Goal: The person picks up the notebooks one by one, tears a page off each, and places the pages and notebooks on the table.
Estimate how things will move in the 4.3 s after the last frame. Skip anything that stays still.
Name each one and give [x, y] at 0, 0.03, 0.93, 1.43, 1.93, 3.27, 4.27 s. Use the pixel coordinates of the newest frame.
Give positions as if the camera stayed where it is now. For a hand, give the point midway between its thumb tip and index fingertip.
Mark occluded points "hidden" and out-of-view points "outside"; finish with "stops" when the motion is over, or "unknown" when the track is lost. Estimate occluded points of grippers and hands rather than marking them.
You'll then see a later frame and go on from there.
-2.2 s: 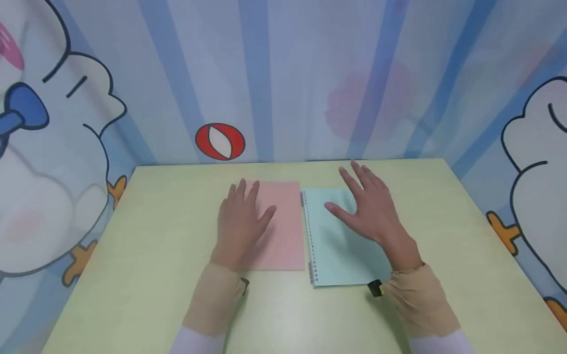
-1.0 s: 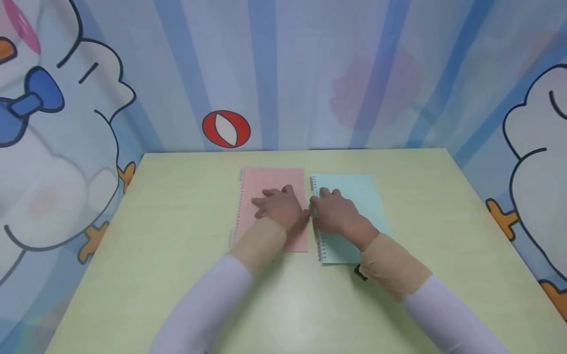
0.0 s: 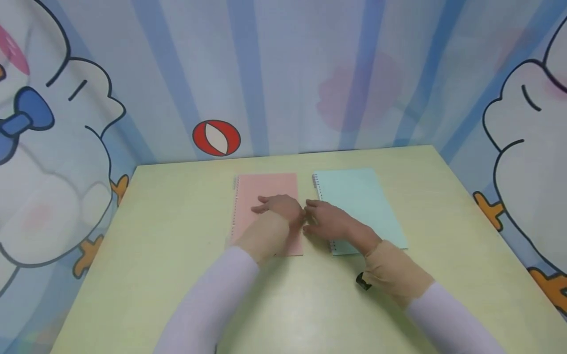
pink spiral notebook: [267, 214] [267, 214] [265, 213] [254, 214] [234, 213] stops
left hand: [292, 206] [292, 206] [289, 203] [244, 178] [186, 185] [202, 199] [248, 194]
right hand: [302, 213] [302, 214] [287, 216] unknown

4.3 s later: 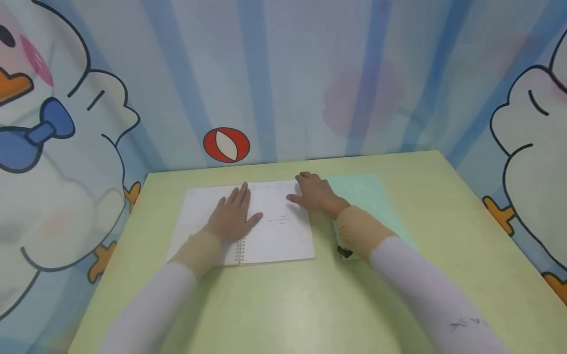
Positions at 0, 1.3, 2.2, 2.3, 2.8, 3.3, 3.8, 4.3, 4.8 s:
white page with lines of handwriting: [277, 220] [278, 218] [277, 219] [277, 219] [275, 220] [277, 213] [278, 211] [277, 209] [291, 206]

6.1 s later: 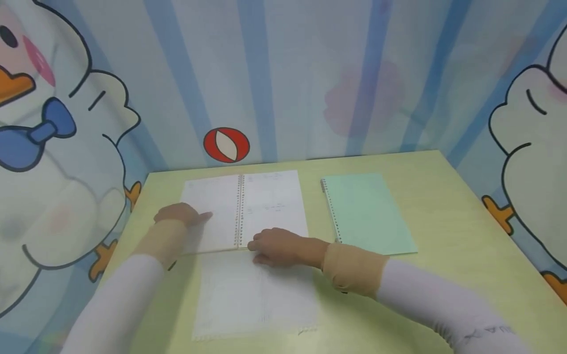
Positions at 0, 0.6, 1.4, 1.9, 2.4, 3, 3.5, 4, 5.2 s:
pink spiral notebook: [240, 210] [241, 210] [255, 207] [277, 205] stops
mint green spiral notebook: [367, 213] [367, 213] [367, 213] [367, 213] [367, 213] [369, 214] [366, 216] [366, 215] [360, 204]
left hand: [204, 214] [196, 211] [232, 177] [279, 184] [295, 200] [295, 203] [335, 208] [353, 218] [317, 157]
right hand: [257, 253] [269, 216] [284, 213] [284, 212] [311, 196] [374, 187] [388, 199] [386, 208] [319, 174]

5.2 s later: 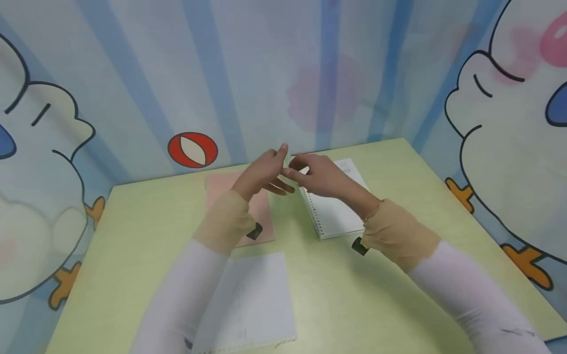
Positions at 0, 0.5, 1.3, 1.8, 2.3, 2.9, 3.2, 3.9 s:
mint green spiral notebook: [328, 199] [309, 201] [310, 203] [311, 203] [311, 203] [310, 204] hidden hidden
left hand: [284, 155] [255, 183] [308, 187] [314, 180] stops
right hand: [286, 172] [311, 158] [341, 168] [340, 169] [347, 159] [345, 169] [345, 169] unknown

